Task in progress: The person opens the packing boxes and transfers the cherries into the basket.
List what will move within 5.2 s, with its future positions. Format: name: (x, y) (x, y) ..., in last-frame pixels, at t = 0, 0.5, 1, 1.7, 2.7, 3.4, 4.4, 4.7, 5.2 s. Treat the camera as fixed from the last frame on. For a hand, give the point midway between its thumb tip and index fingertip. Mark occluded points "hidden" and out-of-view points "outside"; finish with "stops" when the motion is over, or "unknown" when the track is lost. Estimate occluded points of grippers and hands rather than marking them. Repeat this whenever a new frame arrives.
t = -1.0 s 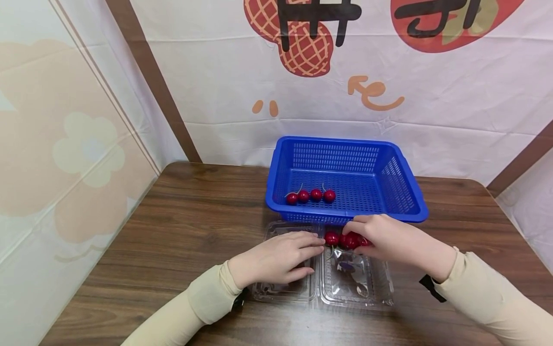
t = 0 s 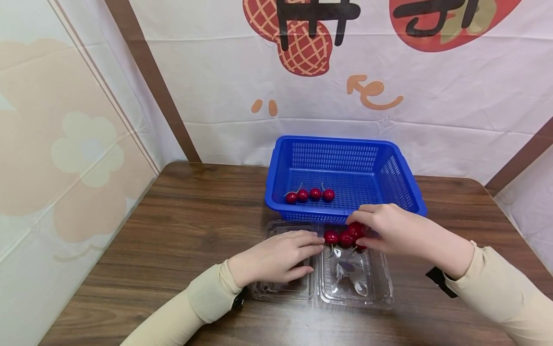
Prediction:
red cherry with stem: (357, 230) (356, 215) (355, 201) (349, 189) (344, 181) (340, 179) (340, 178) (340, 179) (340, 183)
right hand: (340, 234) (340, 219) (339, 205) (334, 194) (330, 185) (326, 183) (328, 182) (329, 182) (329, 186)

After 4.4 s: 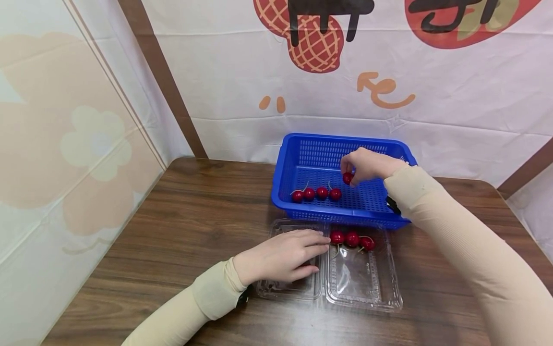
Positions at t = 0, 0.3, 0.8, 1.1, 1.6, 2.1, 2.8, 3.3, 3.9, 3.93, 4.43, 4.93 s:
red cherry with stem: (348, 178) (348, 178) (348, 183) (348, 185) (348, 190) (348, 192) stops
right hand: (335, 181) (337, 182) (336, 186) (336, 187) (337, 191) (337, 193) (335, 194) (334, 194) (333, 193) (333, 193) (334, 184) (336, 181)

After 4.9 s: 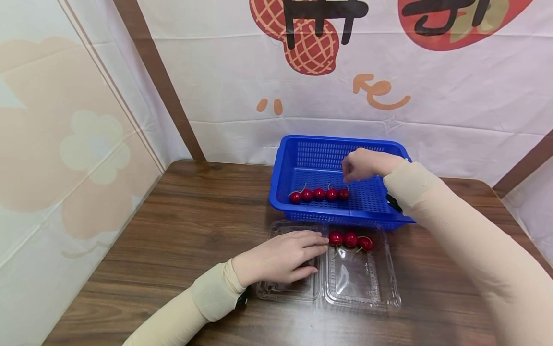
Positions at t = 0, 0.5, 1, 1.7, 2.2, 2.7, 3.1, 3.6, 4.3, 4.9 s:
right hand: (334, 181) (341, 181) (347, 186) (358, 195) (360, 210) (358, 225) (355, 235) (352, 245) stops

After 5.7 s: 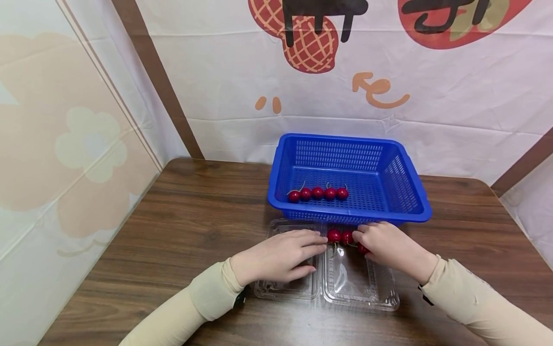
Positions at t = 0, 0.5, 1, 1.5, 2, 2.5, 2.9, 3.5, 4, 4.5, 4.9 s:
red cherry with stem: (364, 248) (364, 248) (364, 248) (364, 247) (366, 245) (367, 241) (367, 237) (369, 234) (371, 229) (373, 221) (372, 212)
right hand: (351, 249) (351, 250) (352, 250) (352, 249) (354, 246) (355, 243) (354, 240) (356, 236) (359, 232) (359, 223) (358, 215)

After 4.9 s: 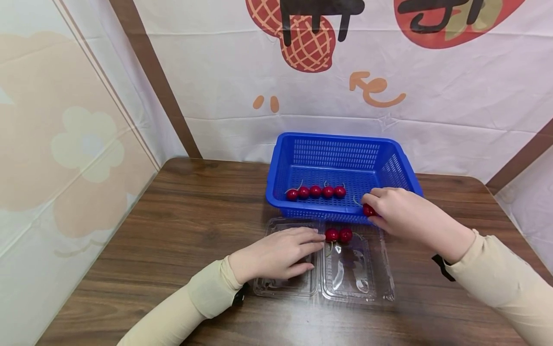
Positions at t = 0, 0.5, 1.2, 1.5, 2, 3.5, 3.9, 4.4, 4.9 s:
red cherry with stem: (369, 210) (365, 202) (359, 191) (357, 187) (359, 182) (354, 174) stops
right hand: (355, 213) (353, 207) (346, 195) (344, 191) (346, 187) (340, 177) stops

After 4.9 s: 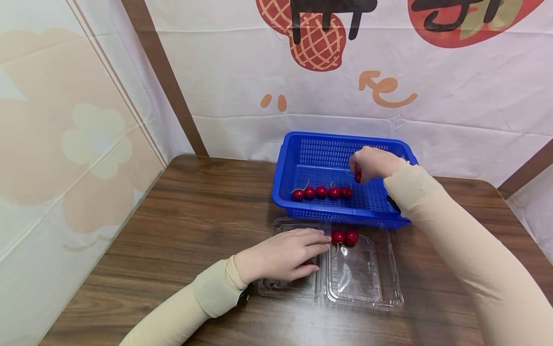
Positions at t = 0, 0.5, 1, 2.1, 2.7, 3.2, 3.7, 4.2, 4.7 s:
red cherry with stem: (359, 177) (357, 180) (357, 184) (357, 192) stops
right hand: (345, 179) (344, 182) (346, 186) (347, 193) (345, 193) (345, 193) (347, 189) (346, 184) (348, 177)

